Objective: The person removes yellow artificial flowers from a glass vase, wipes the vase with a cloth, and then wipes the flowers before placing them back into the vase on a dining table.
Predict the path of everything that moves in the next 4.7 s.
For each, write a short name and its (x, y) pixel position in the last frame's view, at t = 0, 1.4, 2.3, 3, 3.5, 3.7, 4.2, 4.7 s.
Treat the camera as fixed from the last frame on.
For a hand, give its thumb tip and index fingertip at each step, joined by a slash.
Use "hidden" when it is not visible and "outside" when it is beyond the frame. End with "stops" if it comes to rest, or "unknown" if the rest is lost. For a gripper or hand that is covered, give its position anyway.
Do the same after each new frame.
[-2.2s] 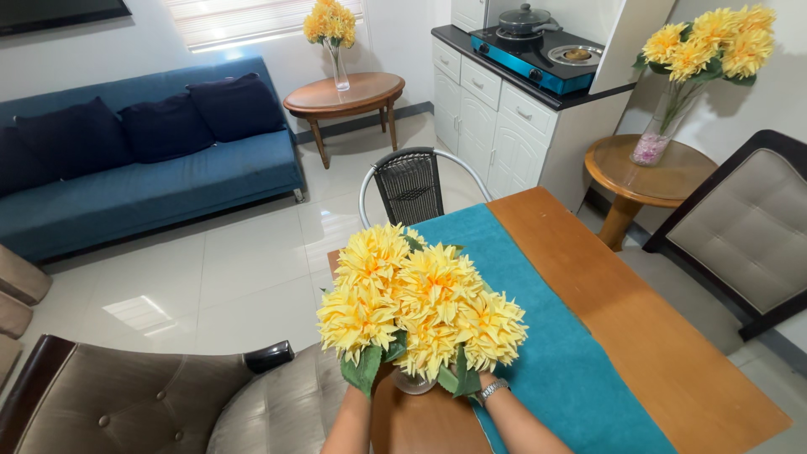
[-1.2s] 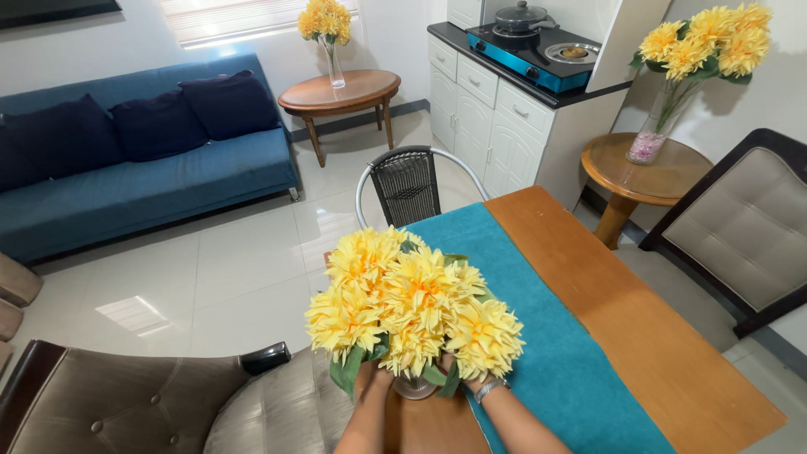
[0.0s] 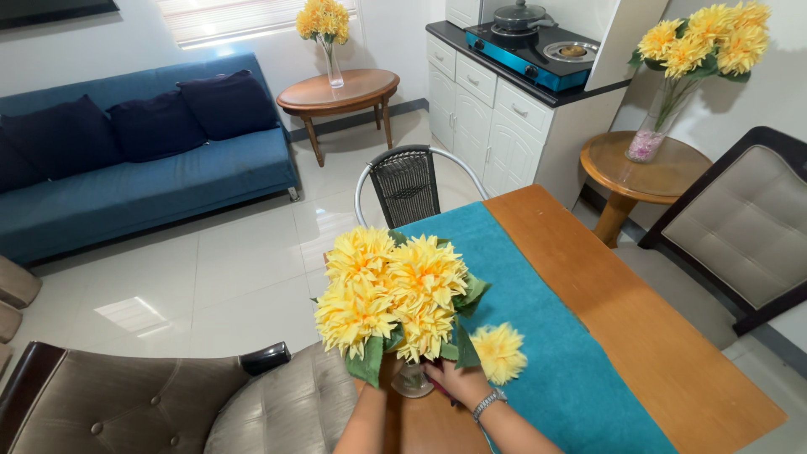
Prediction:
ribbed clear glass vase: (411, 376) (424, 391) (429, 391) (422, 376) (423, 373) (421, 370) (420, 380) (425, 390)
maroon and gray cloth: hidden hidden (431, 385) (425, 364) (430, 359) (430, 361) (436, 368) (440, 368)
right hand: (426, 367)/(430, 338) (438, 386)/(441, 366) (437, 396)/(430, 376) (431, 370)/(425, 342) (424, 346)/(429, 337) stops

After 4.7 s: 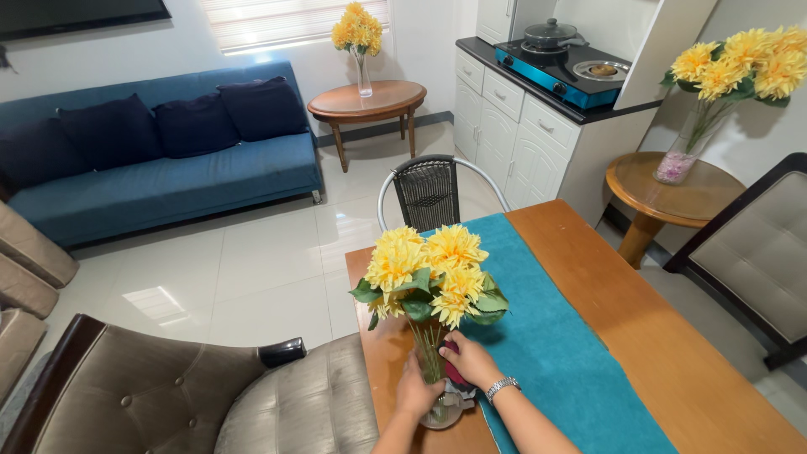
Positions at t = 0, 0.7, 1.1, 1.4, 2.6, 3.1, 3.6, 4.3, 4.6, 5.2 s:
large yellow flower bunch: (429, 281) (429, 281) (442, 281) (451, 282) (465, 281) (471, 272) (471, 271) (457, 274) (473, 271) (485, 265)
maroon and gray cloth: (454, 371) (460, 367) (461, 371) (465, 370) (469, 362) (471, 356) (472, 356) (472, 364) (473, 358) (474, 352)
left hand: (444, 382)/(413, 346) (446, 384)/(417, 356) (449, 390)/(415, 349) (447, 392)/(419, 348) (446, 384)/(419, 340) (447, 381)/(422, 333) (451, 382)/(424, 332) (451, 386)/(428, 335) (449, 383)/(423, 333) (449, 379)/(426, 327)
right hand: (441, 350)/(448, 342) (449, 337)/(453, 342) (431, 337)/(445, 346) (440, 338)/(442, 345) (451, 324)/(451, 328) (461, 315)/(459, 319) (459, 318)/(457, 321) (442, 336)/(440, 334) (453, 320)/(453, 328) (467, 302)/(464, 314)

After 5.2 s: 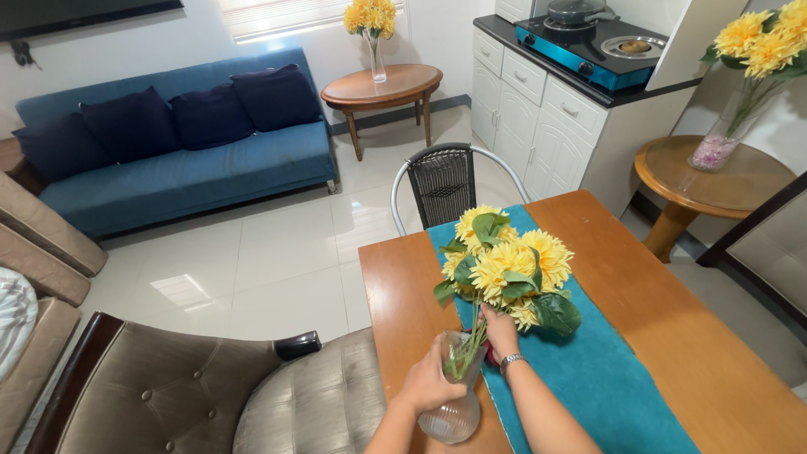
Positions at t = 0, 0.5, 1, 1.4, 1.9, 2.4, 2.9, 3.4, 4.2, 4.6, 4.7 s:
large yellow flower bunch: (502, 270) (502, 271) (492, 273) (494, 275) (470, 262) (425, 240) (478, 208) (564, 232) (614, 315) (639, 342) (641, 342)
maroon and gray cloth: (490, 356) (493, 353) (498, 380) (491, 374) (487, 356) (468, 346) (496, 328) (547, 343) (579, 427) (576, 439) (573, 440)
left hand: (463, 390)/(439, 332) (463, 391)/(439, 331) (461, 390)/(434, 337) (463, 399)/(434, 341) (463, 407)/(437, 347) (459, 393)/(427, 342) (450, 383)/(415, 339) (450, 380)/(413, 339) (454, 383)/(415, 344) stops
right hand: (483, 303)/(480, 316) (481, 308)/(479, 319) (474, 329)/(492, 359) (463, 342)/(482, 343) (472, 305)/(480, 318) (460, 303)/(457, 315) (502, 289)/(494, 292) (559, 316)/(556, 314) (583, 381)/(588, 393) (568, 401)/(572, 413) (562, 400)/(571, 405)

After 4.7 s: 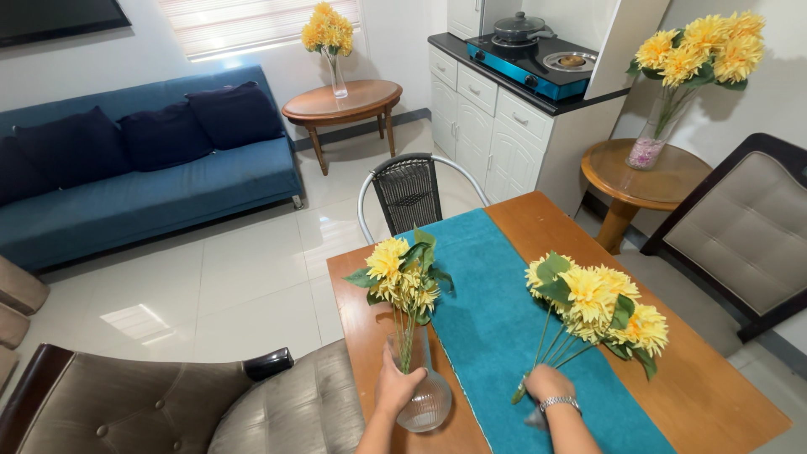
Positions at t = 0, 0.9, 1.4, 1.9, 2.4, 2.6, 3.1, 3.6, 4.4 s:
ribbed clear glass vase: (422, 388) (422, 393) (422, 390) (415, 397) (405, 390) (403, 393) (393, 395) (392, 393) (410, 417)
small yellow flower bunch: (403, 282) (423, 268) (432, 269) (462, 237) (448, 262) (424, 286) (400, 322) (389, 325) (389, 325)
maroon and gray cloth: (536, 414) (455, 347) (457, 350) (465, 327) (473, 355) (460, 372) (430, 386) (452, 383) (465, 384)
left hand: (424, 371)/(386, 338) (431, 380)/(396, 331) (432, 383)/(401, 330) (423, 394)/(397, 342) (410, 383)/(376, 338) (407, 384)/(372, 339) (397, 385)/(361, 340) (393, 379)/(361, 345) (412, 401)/(374, 361)
right hand: (524, 378)/(533, 382) (415, 325)/(427, 329) (426, 323)/(432, 329) (450, 291)/(451, 295) (459, 317)/(462, 316) (442, 338)/(448, 338) (418, 378)/(432, 375) (438, 375)/(442, 356) (462, 371)/(454, 363)

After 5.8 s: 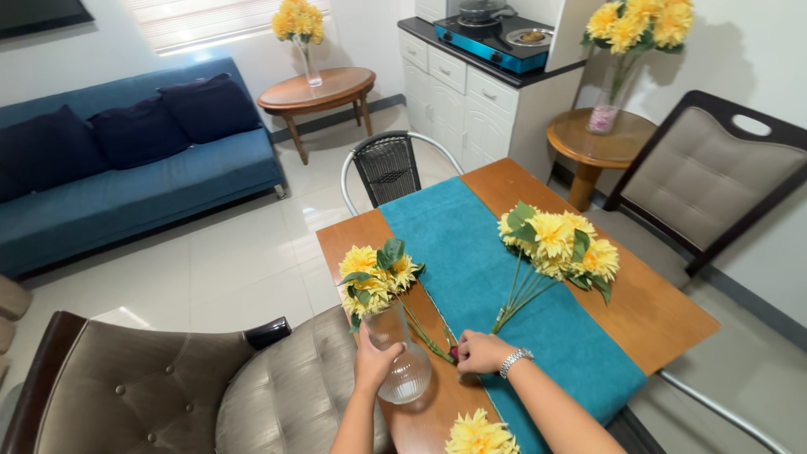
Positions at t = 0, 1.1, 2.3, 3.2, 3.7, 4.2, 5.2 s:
ribbed clear glass vase: (398, 361) (393, 387) (386, 336) (395, 310) (392, 305) (404, 308) (407, 317)
single yellow flower head: (480, 436) (480, 436) (427, 307) hidden hidden hidden hidden
maroon and gray cloth: (455, 353) (479, 411) (456, 320) (402, 287) (402, 286) (397, 258) (412, 280)
left hand: (403, 346)/(365, 317) (397, 373)/(352, 339) (382, 324)/(354, 301) (375, 279)/(366, 268) (379, 277)/(364, 263) (381, 276)/(382, 260) (417, 301)/(397, 264)
right hand: (459, 372)/(468, 367) outside/(485, 434) (448, 303)/(455, 289) (406, 285)/(393, 287) (399, 296)/(403, 274) (395, 266)/(399, 233) (390, 255)/(390, 251)

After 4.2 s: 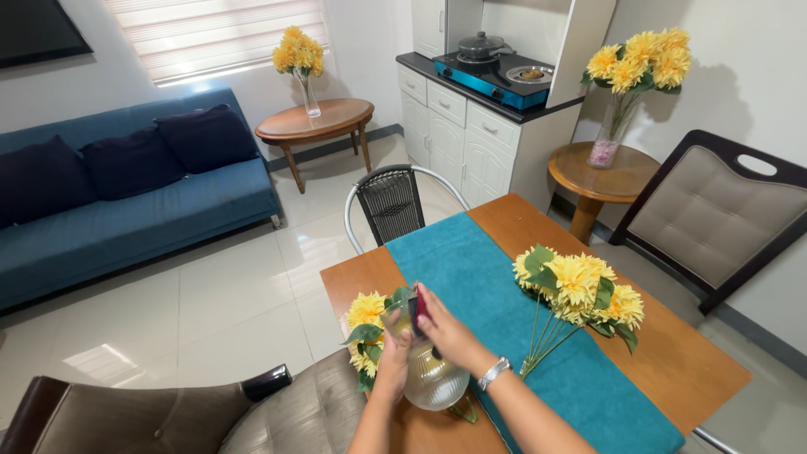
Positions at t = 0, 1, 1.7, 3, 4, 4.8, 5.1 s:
ribbed clear glass vase: (427, 364) (431, 374) (413, 348) (415, 326) (421, 347) (437, 359) (431, 364)
maroon and gray cloth: (420, 310) (437, 335) (428, 330) (457, 338) (427, 322) (436, 313) (434, 318)
left hand: (404, 330)/(399, 309) (442, 357)/(417, 314) (409, 314)/(385, 300) (401, 318)/(370, 292) (401, 308)/(403, 302) (447, 339)/(429, 301) (441, 351)/(417, 313)
right hand: (418, 319)/(421, 282) (413, 308)/(411, 302) (427, 331)/(428, 317) (452, 300)/(436, 304) (411, 323)/(429, 282) (412, 303)/(432, 302) (411, 310)/(435, 310)

